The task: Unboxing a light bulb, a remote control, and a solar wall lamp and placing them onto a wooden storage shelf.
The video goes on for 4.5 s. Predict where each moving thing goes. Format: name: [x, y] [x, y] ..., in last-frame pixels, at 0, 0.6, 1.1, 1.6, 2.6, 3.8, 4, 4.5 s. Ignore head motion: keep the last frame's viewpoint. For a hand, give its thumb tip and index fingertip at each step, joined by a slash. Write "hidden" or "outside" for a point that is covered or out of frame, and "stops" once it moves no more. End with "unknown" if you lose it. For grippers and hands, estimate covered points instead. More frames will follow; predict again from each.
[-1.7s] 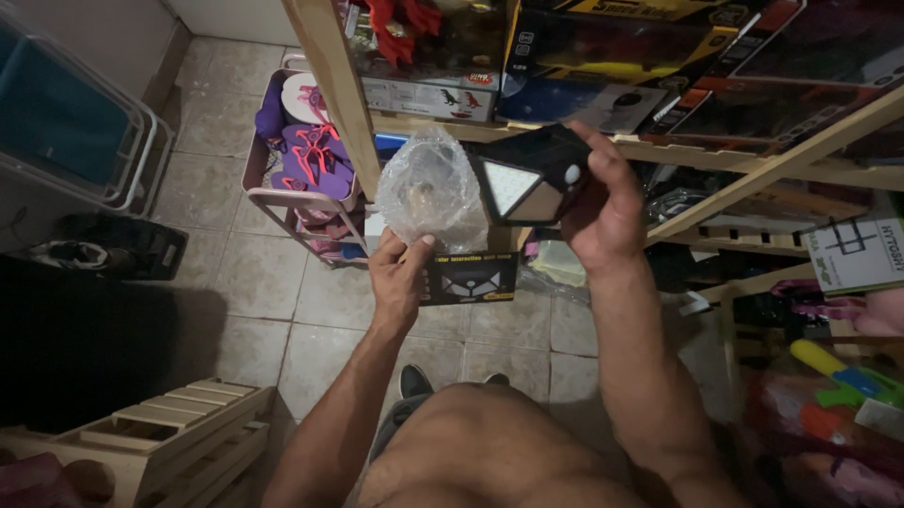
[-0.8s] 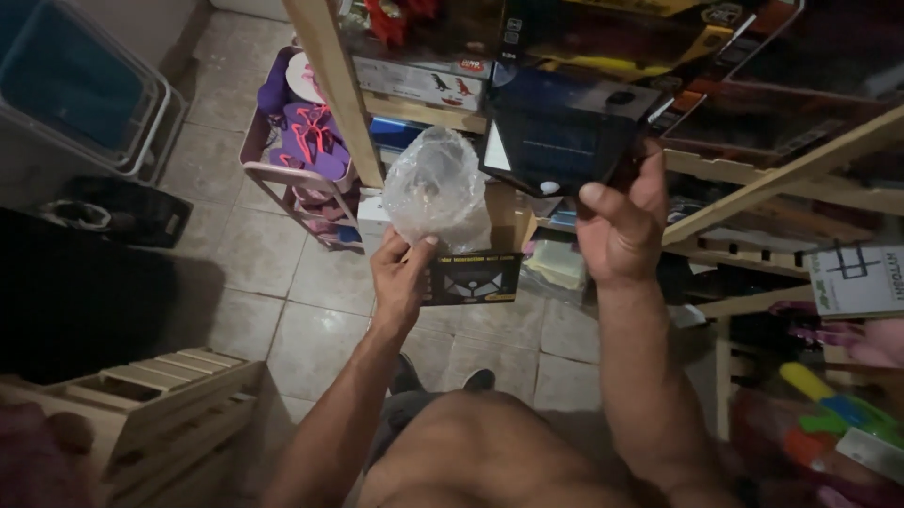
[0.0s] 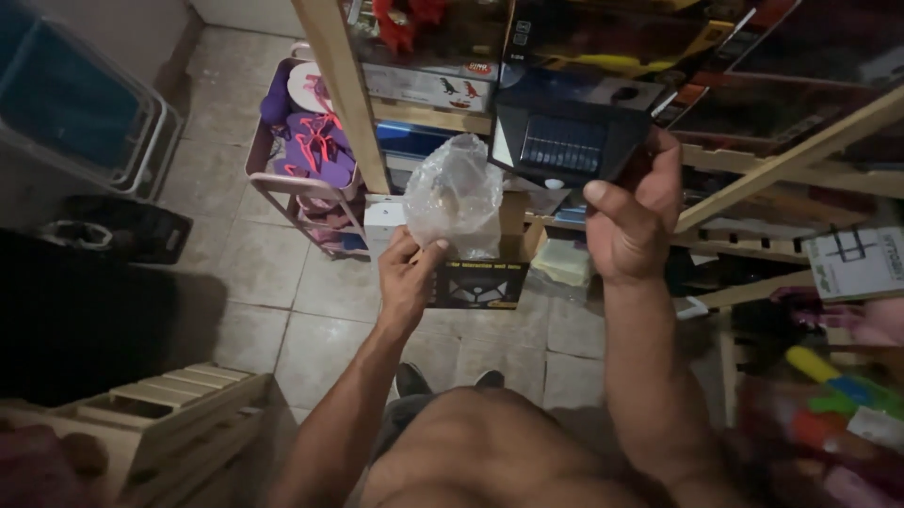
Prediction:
black solar wall lamp: [568, 145] [509, 152] [500, 197] [519, 194] [515, 178] [523, 160] [523, 160] [530, 156]
clear bubble wrap bag: [455, 198] [432, 202] [447, 218] [469, 249] [471, 220] [475, 188] [474, 180] [486, 194]
black and yellow solar lamp box: [477, 277] [438, 282] [443, 290] [462, 312] [473, 279] [464, 265] [460, 269] [476, 273]
left hand: [444, 242]/[442, 238] [411, 239]/[411, 230] [421, 244]/[420, 236] [446, 277]/[446, 268] [461, 234]/[455, 227] [480, 220]/[462, 217] [493, 215]/[474, 222] [486, 215]/[486, 212]
right hand: [585, 184]/[638, 134] [521, 196]/[582, 129] [509, 230]/[528, 155] [537, 224]/[542, 149] [542, 163]/[558, 105] [509, 182]/[548, 108] [500, 185]/[540, 113] [513, 177]/[553, 107]

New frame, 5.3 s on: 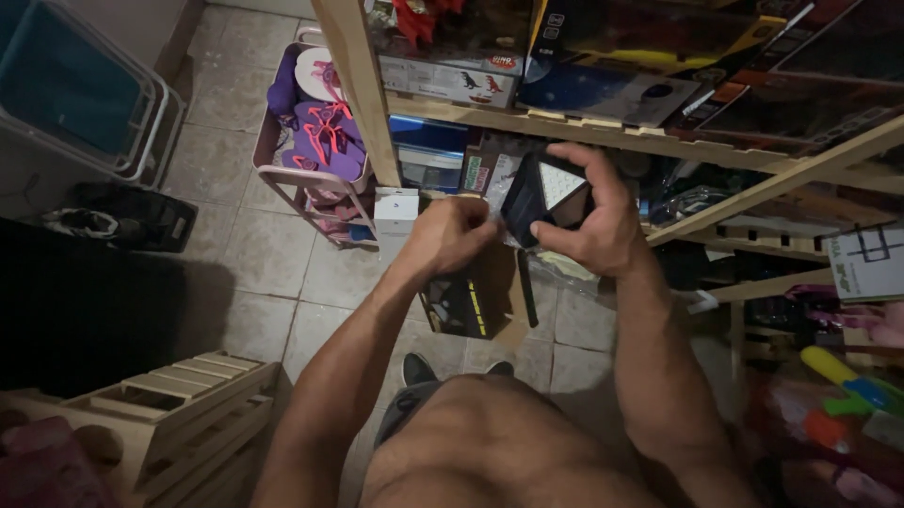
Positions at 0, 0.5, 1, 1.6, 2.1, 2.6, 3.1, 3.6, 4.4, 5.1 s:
black solar wall lamp: [545, 198] [539, 202] [536, 206] [528, 210] [521, 215] [567, 149] [525, 183] [520, 192] [520, 198] [567, 143]
clear bubble wrap bag: [501, 212] [507, 219] [515, 223] [520, 219] [516, 220] [563, 153] [522, 186] [517, 196] [517, 201] [566, 143]
black and yellow solar lamp box: [479, 296] [484, 300] [499, 307] [506, 307] [504, 309] [504, 291] [510, 317] [507, 327] [499, 326] [509, 251]
left hand: [505, 227]/[487, 235] [499, 218]/[490, 236] [492, 215]/[489, 241] [493, 220]/[490, 227] [493, 206]/[493, 221] [481, 206]/[475, 187] [486, 206]/[490, 220] [496, 213]/[494, 224] [497, 216]/[490, 222] [439, 170]/[438, 197]
right hand: [531, 224]/[554, 146] [529, 229]/[547, 158] [524, 239]/[536, 174] [548, 252]/[521, 187] [535, 242]/[506, 181] [585, 177]/[614, 105] [558, 180]/[563, 124] [566, 176]/[567, 138] [536, 236]/[556, 164] [602, 150]/[623, 138]

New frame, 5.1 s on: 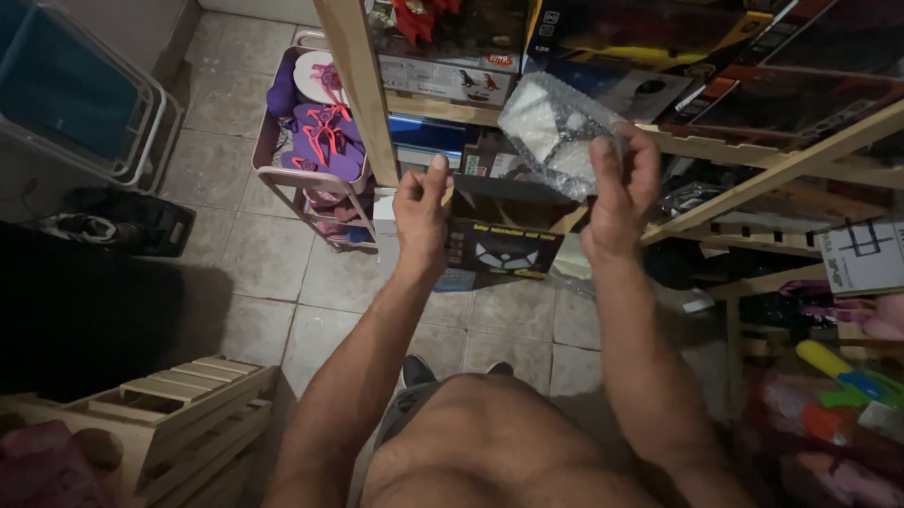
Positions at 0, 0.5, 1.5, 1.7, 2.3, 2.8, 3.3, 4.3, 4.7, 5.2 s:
black solar wall lamp: [564, 134] [576, 123] [526, 171] [523, 184] [519, 205] [508, 205] [517, 186] [507, 178] [502, 194] [501, 191]
clear bubble wrap bag: [562, 134] [574, 123] [526, 169] [521, 181] [516, 200] [505, 202] [517, 182] [505, 176] [502, 191] [501, 189]
black and yellow solar lamp box: [508, 241] [527, 239] [522, 243] [521, 244] [523, 235] [520, 233] [520, 212] [516, 216] [506, 227] [503, 229]
left hand: [439, 162]/[438, 190] [501, 235]/[474, 192] [491, 238]/[460, 155] [493, 241]/[464, 157] [501, 246]/[476, 160] [500, 237]/[486, 182] [485, 211]/[474, 184] [441, 188]/[451, 155] [448, 181]/[446, 164] [455, 183]/[454, 165]
right hand: [597, 140]/[617, 129] [614, 125]/[632, 116] [557, 208]/[571, 169] [557, 222]/[567, 184] [549, 215]/[535, 194] [543, 212]/[519, 193] [549, 201]/[583, 138] [544, 205]/[552, 174] [522, 231]/[542, 173] [526, 219]/[538, 187]

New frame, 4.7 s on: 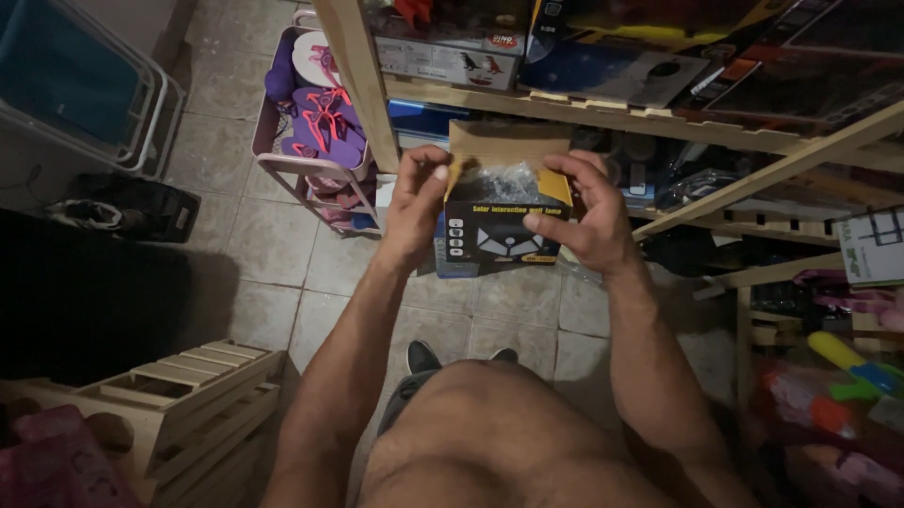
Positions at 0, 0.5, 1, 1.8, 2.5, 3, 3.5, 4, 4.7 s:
black and yellow solar lamp box: [507, 222] [504, 223] [506, 218] [511, 220] [514, 211] [538, 153] [566, 90] [580, 36] outside
left hand: [447, 172]/[444, 154] [454, 175]/[453, 155] [447, 171]/[458, 157] [467, 181]/[484, 168] [484, 169]/[479, 177] [482, 159]/[449, 103] [489, 124]/[457, 66] [494, 77]/[456, 2] unknown
right hand: [524, 226]/[546, 164] [528, 213]/[542, 178] [583, 168]/[575, 165] [566, 168]/[557, 156] [536, 183]/[545, 154] [562, 143]/[608, 97] [602, 89]/[665, 27] [611, 68]/[660, 15] unknown

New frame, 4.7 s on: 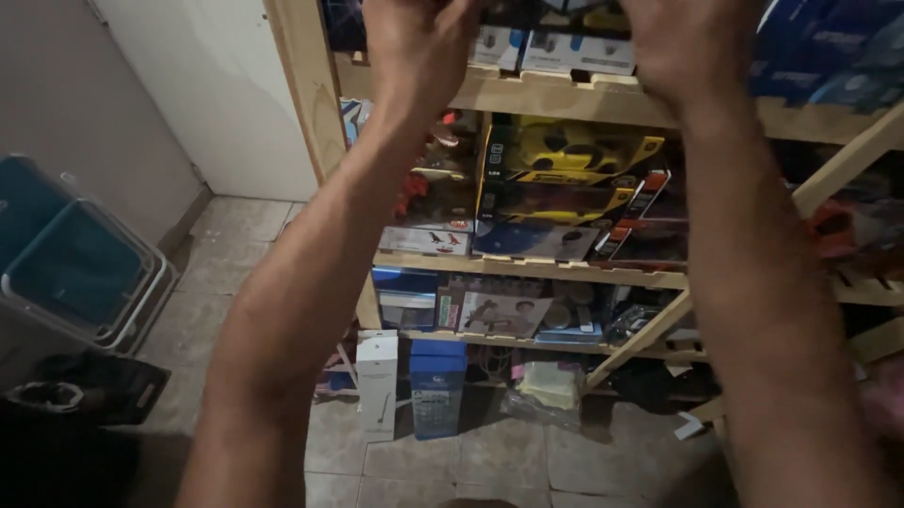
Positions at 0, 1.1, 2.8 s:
left hand: outside [373, 84]/[370, 99] [518, 60]/[499, 8]
right hand: outside [639, 84]/[698, 65] [603, 21]/outside

